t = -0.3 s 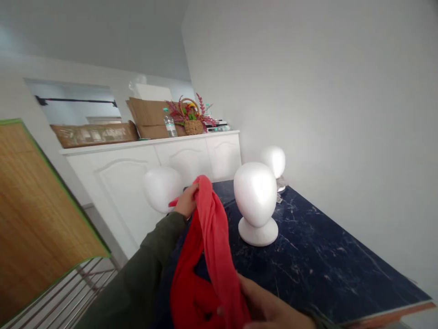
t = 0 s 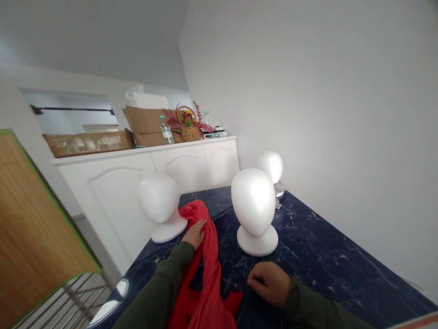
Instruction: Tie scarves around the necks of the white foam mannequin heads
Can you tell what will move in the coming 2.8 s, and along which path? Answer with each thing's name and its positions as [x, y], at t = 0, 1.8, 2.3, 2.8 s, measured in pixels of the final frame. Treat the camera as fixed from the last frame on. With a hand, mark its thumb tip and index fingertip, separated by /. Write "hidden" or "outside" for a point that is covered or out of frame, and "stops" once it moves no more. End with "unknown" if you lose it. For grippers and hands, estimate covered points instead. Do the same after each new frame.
white foam mannequin head: [255, 208] hidden [122, 235] [120, 237]
right hand: [250, 280]/[248, 285] [240, 245]/[241, 233] [239, 250]/[241, 237] [238, 253]/[239, 239]

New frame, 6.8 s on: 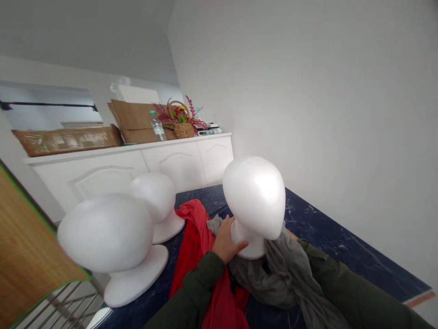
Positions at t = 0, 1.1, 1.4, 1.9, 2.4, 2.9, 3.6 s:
grey scarf: [284, 272] [276, 268] [274, 275] [275, 288] [268, 302] [245, 263] [233, 264]
white foam mannequin head: [254, 201] [109, 296] outside outside stops
right hand: [272, 234]/[271, 226] [288, 247]/[286, 252] [287, 253]/[277, 257] [280, 269]/[263, 286] outside [258, 318]/[238, 268] [253, 285]/[238, 272]

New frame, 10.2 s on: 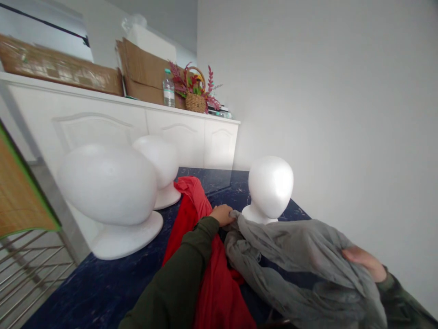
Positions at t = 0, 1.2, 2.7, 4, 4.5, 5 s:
grey scarf: [301, 251] [247, 227] [333, 137] [288, 229] [272, 231] [274, 225]
left hand: [237, 219]/[235, 216] [229, 178]/[238, 181] [239, 157]/[235, 154] [251, 217]/[256, 217] [259, 230]/[262, 223] [260, 229]/[263, 220]
right hand: [336, 248]/[324, 253] [249, 222]/[245, 225] [337, 134]/[324, 137] [288, 215]/[280, 217] [275, 219]/[268, 216] [264, 231]/[260, 222]

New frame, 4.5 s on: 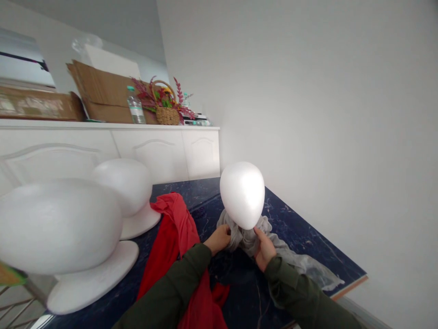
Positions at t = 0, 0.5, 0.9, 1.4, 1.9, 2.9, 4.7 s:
grey scarf: [253, 239] [256, 232] [249, 238] [246, 238] [245, 238] [238, 239] [237, 234]
right hand: [254, 227]/[249, 224] [246, 241]/[242, 231] [258, 251]/[258, 251] [241, 250]/[242, 250] [234, 242]/[244, 251] [251, 241]/[251, 239] [246, 242]/[251, 250]

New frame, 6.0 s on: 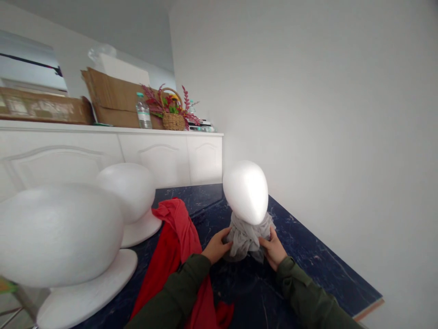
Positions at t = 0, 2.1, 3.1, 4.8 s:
coral pink scarf: [192, 249] [194, 277] [270, 257] hidden
grey scarf: [246, 239] [254, 197] stops
white foam mannequin head: [60, 247] [60, 247] [60, 247] [220, 214]
white foam mannequin head: [246, 197] [259, 175] stops
left hand: [235, 243]/[237, 227] [190, 231]/[193, 232] [154, 268]/[153, 268] [224, 245]/[213, 226]
right hand: [258, 236]/[263, 220] [185, 238]/[189, 237] [272, 229]/[266, 231] unknown

